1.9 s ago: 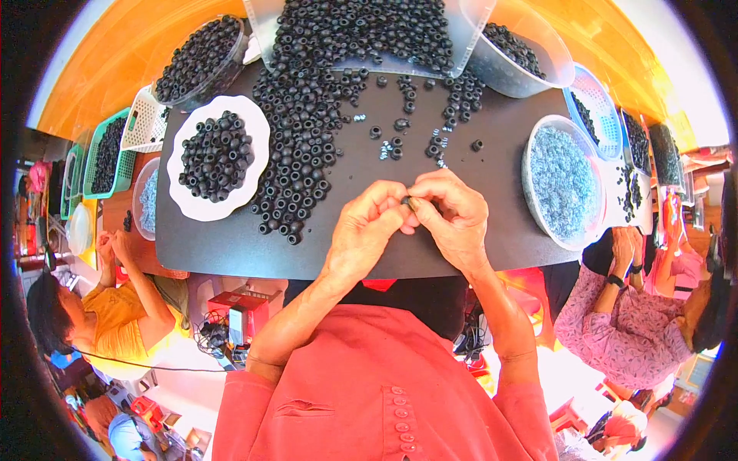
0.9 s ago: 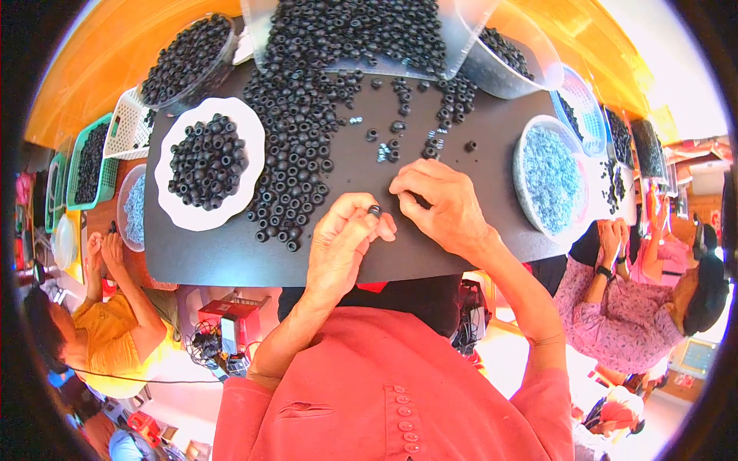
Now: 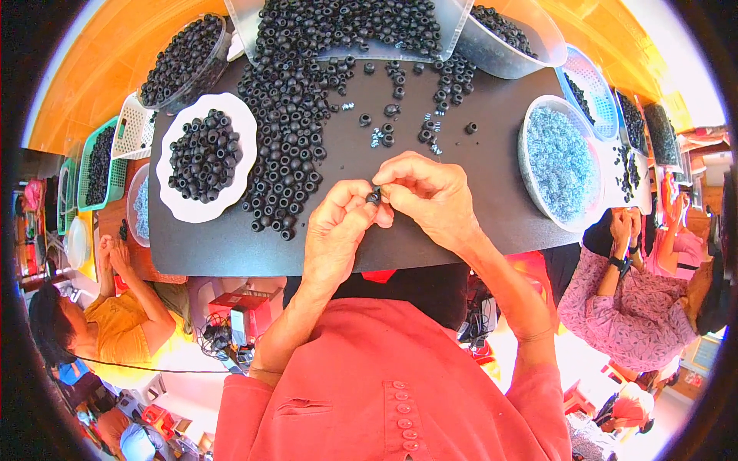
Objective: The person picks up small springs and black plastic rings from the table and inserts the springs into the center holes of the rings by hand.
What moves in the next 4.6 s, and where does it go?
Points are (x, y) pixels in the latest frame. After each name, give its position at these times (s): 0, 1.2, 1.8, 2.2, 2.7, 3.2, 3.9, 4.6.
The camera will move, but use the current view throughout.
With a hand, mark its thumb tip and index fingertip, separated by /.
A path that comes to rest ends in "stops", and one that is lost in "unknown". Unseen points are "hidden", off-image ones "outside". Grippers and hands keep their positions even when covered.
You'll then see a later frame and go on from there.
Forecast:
black plastic ring: (374, 198) (376, 199) (379, 202) (381, 200) (531, 36) hidden hidden hidden
black plastic ring: (392, 111) (392, 111) (392, 111) (392, 111) (392, 111) (385, 114) (376, 118) (382, 200)
left hand: (369, 203)/(375, 193) (374, 206)/(380, 194) (371, 202)/(380, 193) (370, 204)/(382, 195) (375, 204)/(386, 198) (383, 210)/(391, 206) (373, 207)/(384, 201) (383, 213)/(380, 189)
right hand: (388, 191)/(379, 184) (386, 201)/(377, 187) (385, 209)/(376, 186) (381, 208)/(376, 184) (523, 42)/(531, 31) (403, 112)/(401, 104) (382, 125)/(377, 111) (393, 201)/(389, 192)

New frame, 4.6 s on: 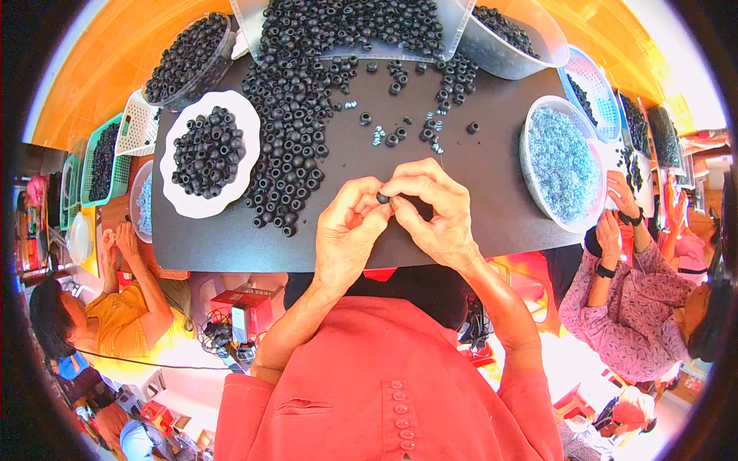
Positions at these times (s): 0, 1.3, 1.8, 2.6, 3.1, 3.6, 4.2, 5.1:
black plastic ring: (383, 197) (387, 202) (384, 202) (388, 209) (388, 208) (386, 204) (387, 205) (388, 175)
left hand: (384, 210)/(382, 187) (385, 212)/(383, 197) (380, 210)/(383, 198) (385, 216)/(389, 205) (385, 217)/(388, 206) (384, 215)/(386, 202) (384, 214)/(387, 203) (382, 190)/(386, 159)
right hand: (394, 199)/(390, 189) (393, 204)/(398, 198) (424, 110)/(421, 100) (412, 99)/(401, 91) (389, 79)/(386, 68) (412, 79)/(409, 72) (406, 80)/(403, 70) (402, 176)/(399, 166)

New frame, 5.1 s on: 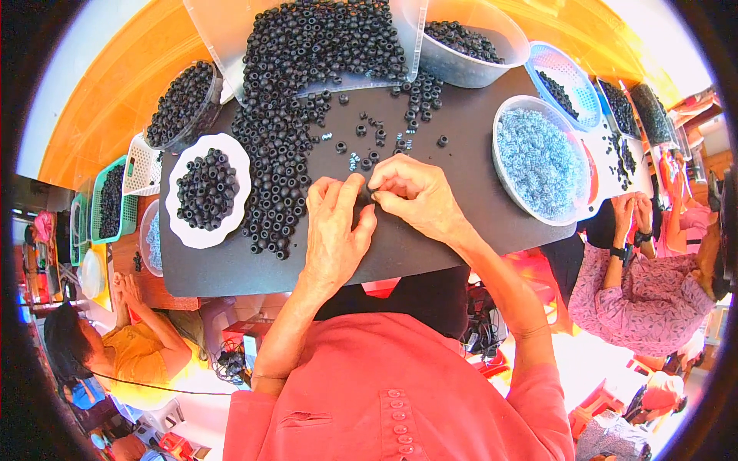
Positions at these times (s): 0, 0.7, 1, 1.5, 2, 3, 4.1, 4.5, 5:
black plastic ring: (366, 196) (369, 193) (370, 193) (371, 192) (375, 195) (349, 193) (361, 198) (363, 204) (371, 203)
left hand: (363, 210)/(362, 181) (363, 203)/(363, 183) (364, 203)/(367, 184) (365, 201)/(368, 184) (367, 205)/(371, 188) (347, 205)/(347, 188) (360, 210)/(358, 187) (362, 218)/(367, 196) (367, 214)/(363, 185)
right hand: (380, 195)/(376, 186) (379, 200)/(373, 187) (380, 198)/(377, 189) (383, 197)/(385, 189) (386, 201)/(387, 194) (398, 191)/(397, 181) (388, 195)/(389, 177) (385, 201)/(378, 189) (379, 209)/(377, 194)

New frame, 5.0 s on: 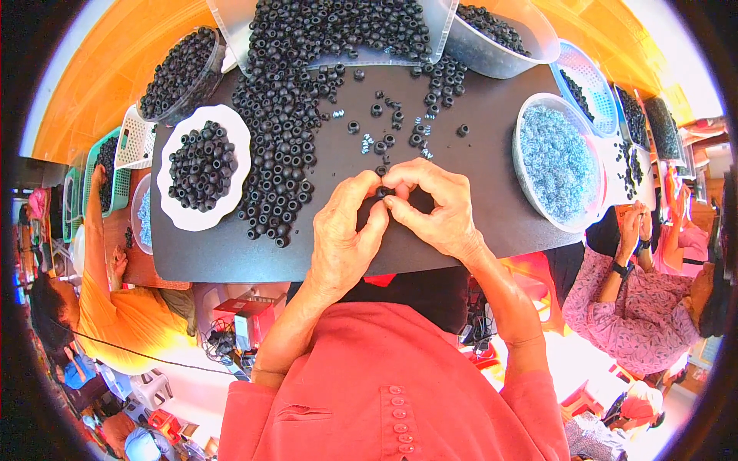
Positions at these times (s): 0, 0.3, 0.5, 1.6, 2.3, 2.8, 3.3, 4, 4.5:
black plastic ring: (383, 192) (375, 199) (379, 202) (374, 202) (377, 214) (389, 219) (368, 204) stops
left hand: (378, 204)/(377, 173) (375, 210)/(377, 192) (376, 210)/(380, 200) (370, 206)/(377, 200) (376, 218)/(380, 205) (387, 226)/(388, 216) (364, 210)/(370, 200) (372, 211)/(374, 202) (373, 211)/(377, 201)
right hand: (391, 199)/(391, 183) (388, 207)/(391, 198) (392, 206)/(395, 196) (386, 200)/(382, 193) (383, 202)/(387, 199) (397, 105)/(395, 97) (391, 181)/(389, 169) (385, 204)/(386, 200) (385, 209)/(378, 201)

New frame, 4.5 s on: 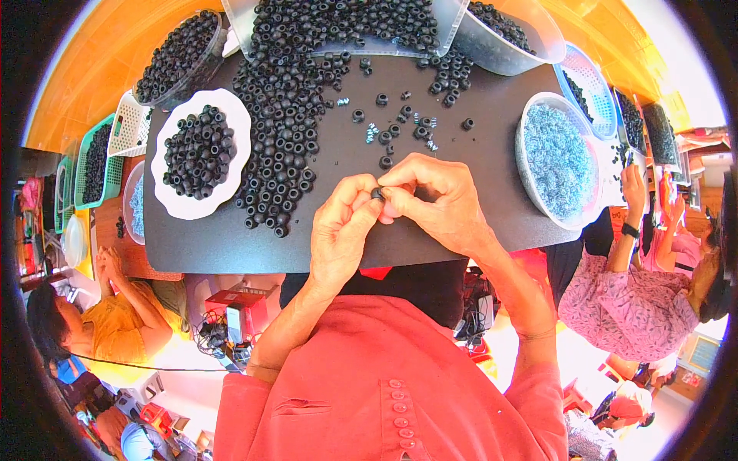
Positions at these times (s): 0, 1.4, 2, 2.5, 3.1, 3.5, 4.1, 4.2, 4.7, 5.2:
black plastic ring: (382, 100) (382, 100) (382, 100) (382, 100) (382, 100) (382, 100) (382, 100) (382, 100) (371, 182) (381, 198)
left hand: (377, 201)/(381, 190) (376, 202)/(379, 193) (372, 198)/(379, 188) (373, 195)/(388, 191) (368, 193)/(384, 203) (361, 194)/(385, 209) (364, 197)/(394, 203) (366, 199)/(393, 204) (366, 198)/(360, 171) (383, 207)/(382, 193)
right hand: (389, 199)/(383, 191) (385, 210)/(384, 186) (380, 203)/(378, 179) (382, 205)/(384, 172) (382, 201)/(381, 170) (384, 205)/(386, 186) (443, 73)/(442, 46) (398, 101)/(388, 87) (379, 194)/(378, 180) (391, 195)/(390, 200)

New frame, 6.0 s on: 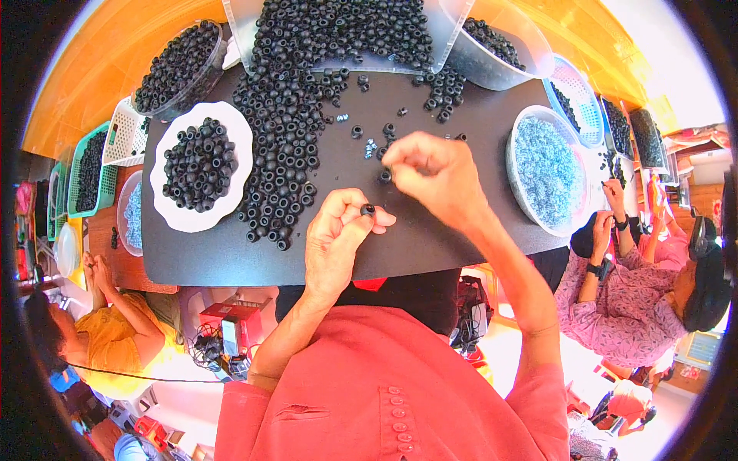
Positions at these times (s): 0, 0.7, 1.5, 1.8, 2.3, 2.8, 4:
small black plastic plunger: (402, 112) (402, 112) hidden hidden (405, 131) (381, 203) (380, 205)
small metal spring: (385, 163) (374, 212) (375, 211) (374, 210) (376, 210) (373, 207) hidden
right hand: (397, 170)/(391, 165) (383, 210)/(386, 206) (411, 133)/(408, 125) (415, 141)/(409, 130) (413, 134)/(411, 126) (388, 209)/(381, 201) (386, 211)/(381, 198)

